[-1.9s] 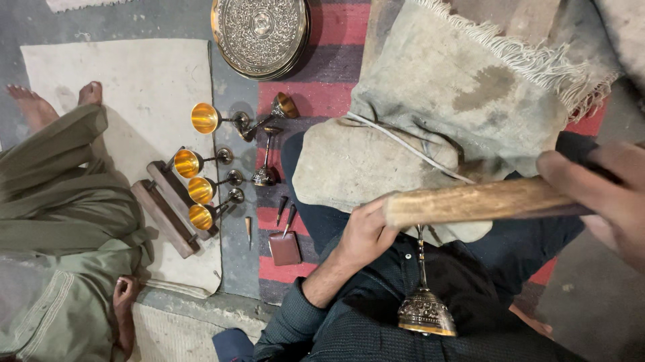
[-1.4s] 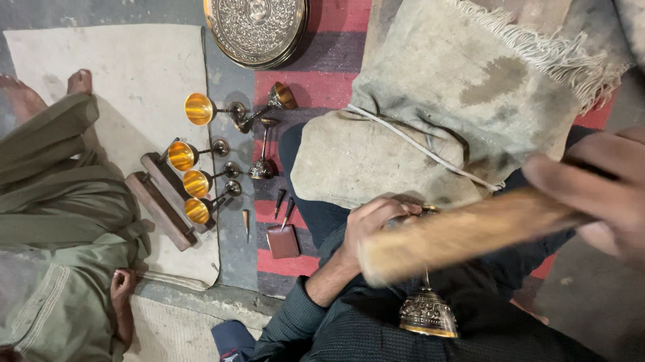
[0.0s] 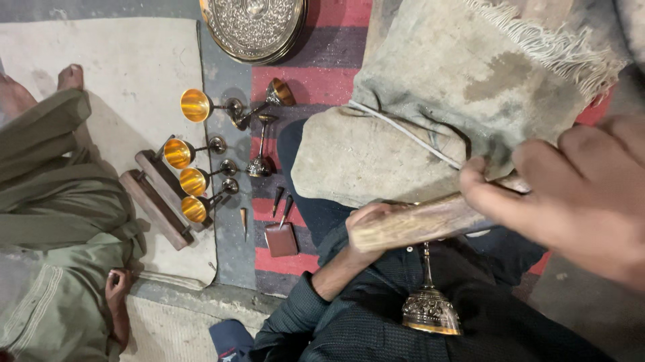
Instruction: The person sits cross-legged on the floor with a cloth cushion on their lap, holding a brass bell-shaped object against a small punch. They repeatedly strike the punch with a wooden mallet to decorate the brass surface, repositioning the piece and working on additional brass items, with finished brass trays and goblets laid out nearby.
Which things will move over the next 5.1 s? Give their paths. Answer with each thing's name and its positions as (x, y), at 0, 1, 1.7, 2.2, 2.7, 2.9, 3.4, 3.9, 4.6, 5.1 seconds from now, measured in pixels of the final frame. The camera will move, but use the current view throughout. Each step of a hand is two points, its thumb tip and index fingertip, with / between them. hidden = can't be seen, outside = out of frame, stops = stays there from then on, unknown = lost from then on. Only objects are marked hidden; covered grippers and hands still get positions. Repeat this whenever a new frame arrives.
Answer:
wooden mallet stick: (448, 216) (414, 323) (433, 293) (523, 233) (563, 234) (569, 240) (559, 237) (615, 248) (540, 224) (623, 215)
dark-handled engraving punch: hidden (406, 280) (406, 231) (406, 193) (482, 213) (484, 213) (483, 214) (481, 210) (470, 207) (471, 203)
engraved brass goblet: (428, 290) (426, 264) (419, 252) (412, 274) (411, 273) (411, 273) (412, 274) (413, 274) (416, 277) (418, 276)
left hand: (404, 226)/(395, 210) (397, 281)/(409, 270) (384, 282)/(400, 266) (419, 215)/(419, 177) (455, 222)/(491, 206) (454, 222)/(490, 207) (454, 222)/(489, 208) (453, 217)/(488, 201) (450, 217)/(477, 194) (450, 215)/(474, 192)
right hand: (529, 211)/(461, 172) (463, 338)/(438, 287) (444, 327)/(446, 284) (487, 289)/(496, 250) (512, 259)/(531, 255) (515, 256)/(533, 257) (534, 259)/(553, 256) (537, 253)/(553, 257) (548, 240)/(570, 236) (571, 230)/(588, 222)

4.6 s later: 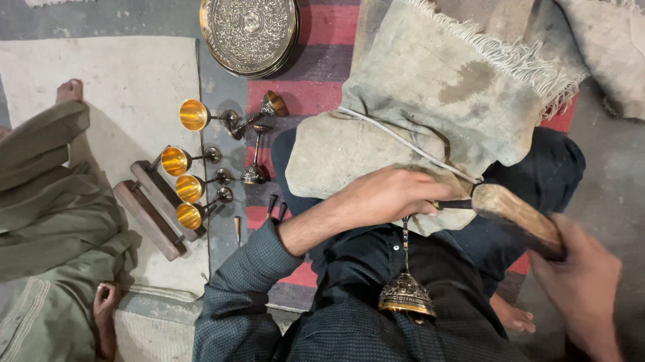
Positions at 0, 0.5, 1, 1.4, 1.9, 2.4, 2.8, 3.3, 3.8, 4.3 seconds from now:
wooden mallet stick: (521, 221) (594, 209) (576, 199) (615, 193) (528, 193) (505, 185) (493, 180) (483, 177) (465, 174) (450, 176)
dark-handled engraving punch: (453, 204) (454, 200) (446, 199) (440, 198) (427, 195) hidden hidden hidden hidden hidden
left hand: (436, 214)/(459, 192) (436, 212)/(456, 190) (431, 212)/(451, 188) (427, 211)/(442, 184) (420, 210)/(426, 184) (415, 207)/(412, 186) (405, 206)/(406, 187) (401, 206)/(403, 195) (396, 207)/(399, 195) (396, 207)/(402, 196)
right hand: (529, 235)/(549, 231) (549, 225)/(564, 217) (564, 222)/(575, 216) (563, 213)/(573, 193) (556, 210)/(573, 169) (576, 202)/(553, 154) (564, 189)/(544, 142) (570, 190)/(538, 140) (549, 168)/(507, 132) (523, 169)/(486, 132)

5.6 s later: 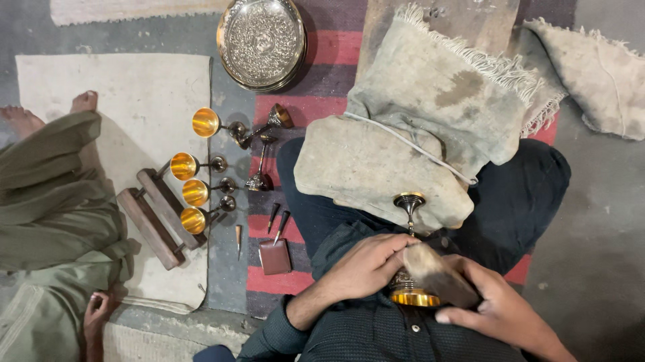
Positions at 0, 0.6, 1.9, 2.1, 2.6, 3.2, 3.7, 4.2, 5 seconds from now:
wooden mallet stick: (440, 276) (533, 213) (578, 238) (577, 229) (533, 215) (529, 211) (603, 189) (519, 285) (529, 267)
dark-handled engraving punch: hidden (415, 180) (463, 196) (460, 195) (456, 195) (447, 192) (323, 177) (388, 243) (400, 299)
engraved brass goblet: (411, 256) (412, 263) (415, 269) (416, 269) (416, 269) (418, 267) (417, 265) (417, 265) (427, 266)
left hand: (408, 254)/(419, 244) (412, 205)/(412, 176) (444, 211)/(465, 189) (442, 213)/(462, 188) (439, 211)/(457, 187) (434, 209)/(451, 179) (341, 180)/(336, 172) (381, 249)/(387, 238) (399, 323)/(419, 263)
right hand: (438, 316)/(435, 268) (498, 252)/(510, 226) (532, 250)/(560, 228) (532, 245)/(559, 230) (547, 243)/(566, 213) (554, 234)/(564, 210) (571, 224)/(595, 226) (505, 267)/(533, 255) (459, 322)/(428, 272)

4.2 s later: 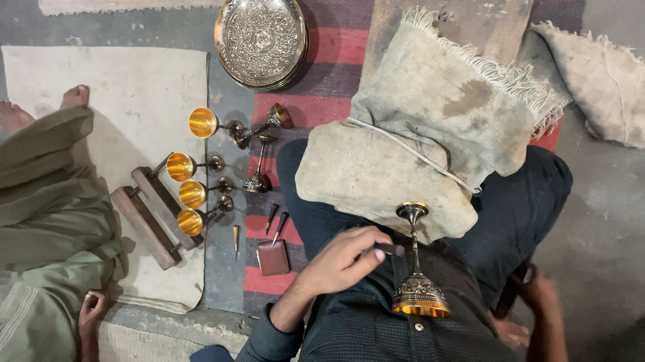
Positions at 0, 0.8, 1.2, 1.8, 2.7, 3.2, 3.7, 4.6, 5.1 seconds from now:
wooden mallet stick: (514, 287) (528, 280) stops
dark-handled engraving punch: (388, 248) (399, 305) (380, 323) (318, 246) (272, 188) (264, 191) (395, 179) (407, 138) (414, 116)
engraved brass goblet: (417, 271) (427, 273) (399, 274) (265, 167) (263, 154) (264, 154) stops
engraved brass goblet: hidden hidden hidden hidden outside outside (598, 146) (470, 109) (467, 117)
left hand: (381, 254)/(387, 243) (398, 329)/(419, 270) (388, 353)/(400, 266) (257, 179)/(255, 148) (272, 188)/(270, 162) (264, 188)/(262, 165) (392, 166)/(405, 140) (448, 106)/(456, 98) (419, 131)/(419, 110)
right hand: (501, 268)/(529, 257) (457, 327)/(427, 276) (451, 320)/(423, 272) (428, 267)/(417, 226) outside unknown

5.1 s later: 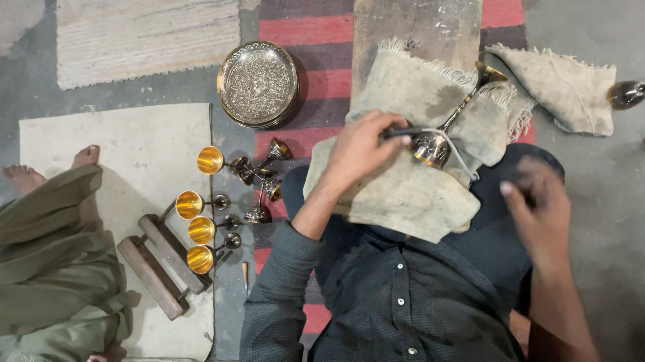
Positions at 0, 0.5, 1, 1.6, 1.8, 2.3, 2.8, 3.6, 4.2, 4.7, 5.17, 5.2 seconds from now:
wooden mallet stick: (535, 283) (535, 283) (535, 283) (550, 258) (578, 250) (545, 190) (528, 181) (573, 187) (533, 190) (587, 216) (513, 190) (507, 193)
dark-handled engraving punch: (401, 132) (411, 150) (389, 134) (431, 119) (448, 132) (465, 152) (469, 153) (473, 156) (472, 156) (472, 152) (460, 154) (462, 157)
left hand: (408, 145)/(405, 127) (416, 163)/(408, 141) (376, 140)/(382, 128) (436, 149)/(443, 125) (440, 159)/(447, 133) (443, 170)/(468, 145) (446, 171)/(470, 147) (448, 173)/(475, 151) (448, 171)/(477, 150) (446, 167)/(471, 146) (439, 171)/(460, 147) (440, 172)/(461, 149)
right hand: (500, 185)/(519, 167) (425, 166)/(457, 137) (524, 213)/(552, 206) (540, 265)/(538, 270) (546, 259)/(565, 249) (508, 232)/(539, 219) (510, 213)/(543, 196) (517, 221)/(547, 204) (521, 222)/(548, 210) (524, 222)/(553, 217) (493, 228)/(523, 205) (489, 229)/(519, 205)

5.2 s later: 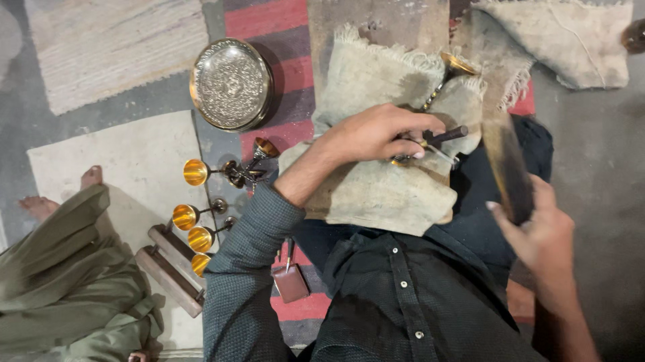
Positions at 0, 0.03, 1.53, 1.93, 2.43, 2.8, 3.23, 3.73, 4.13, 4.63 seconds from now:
wooden mallet stick: (507, 166) (501, 170) (599, 172) (501, 168) (530, 119) (518, 123) (541, 127) (564, 114) (499, 102) (497, 109)
dark-handled engraving punch: (444, 136) (446, 138) (457, 141) (438, 127) (428, 128) (427, 129) (430, 129) (423, 124) (404, 129) (409, 128)
engraved brass goblet: (428, 104) (428, 104) (433, 106) (431, 102) (420, 107) (418, 107) (420, 107) (418, 106) (411, 108) (411, 109)
left hand: (424, 156)/(444, 128) (425, 157)/(445, 130) (430, 157)/(456, 133) (428, 150)/(440, 116) (419, 151)/(425, 118) (417, 151)/(425, 120) (418, 151)/(428, 119) (414, 144)/(419, 114) (411, 143)/(405, 119) (413, 144)/(407, 120)
right hand: (493, 203)/(525, 176) (489, 205)/(520, 176) (524, 202)/(554, 192) (528, 206)/(540, 170) (532, 153)/(567, 122) (524, 157)/(545, 119) (527, 161)/(540, 129) (540, 156)/(551, 124) (548, 128)/(554, 101) (538, 132)/(538, 100)

